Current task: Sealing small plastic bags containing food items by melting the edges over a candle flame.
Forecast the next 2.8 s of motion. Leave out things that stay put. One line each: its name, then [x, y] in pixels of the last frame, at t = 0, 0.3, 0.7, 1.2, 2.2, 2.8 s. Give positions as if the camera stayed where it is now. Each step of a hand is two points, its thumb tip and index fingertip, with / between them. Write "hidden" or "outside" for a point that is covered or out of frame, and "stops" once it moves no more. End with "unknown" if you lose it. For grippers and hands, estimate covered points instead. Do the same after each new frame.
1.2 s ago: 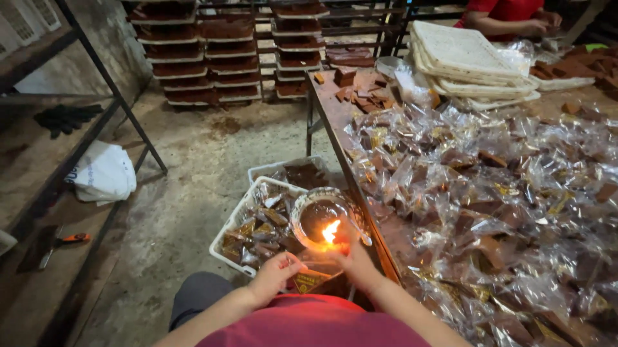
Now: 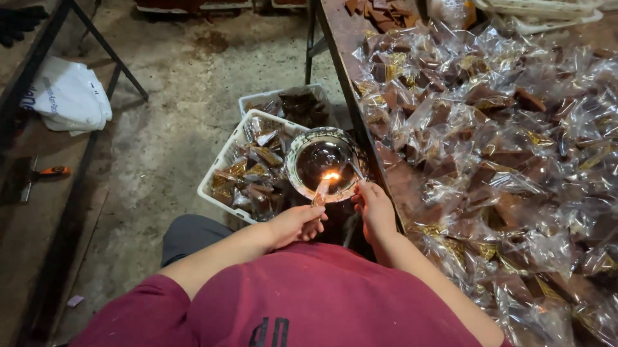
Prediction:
clear plastic bag of brown food with gold label: [319, 200] [324, 217] [302, 225] hidden hidden hidden
left hand: [323, 208]/[324, 217] [325, 228]/[324, 223] [304, 215]/[297, 202] [294, 216]/[293, 206] [289, 210]/[298, 205] [297, 218]/[296, 212]
right hand: [359, 181]/[358, 189] [323, 204]/[325, 203] [323, 205]/[329, 210] [440, 172]/[447, 174] [308, 248]/[315, 195] [340, 194]/[342, 209]

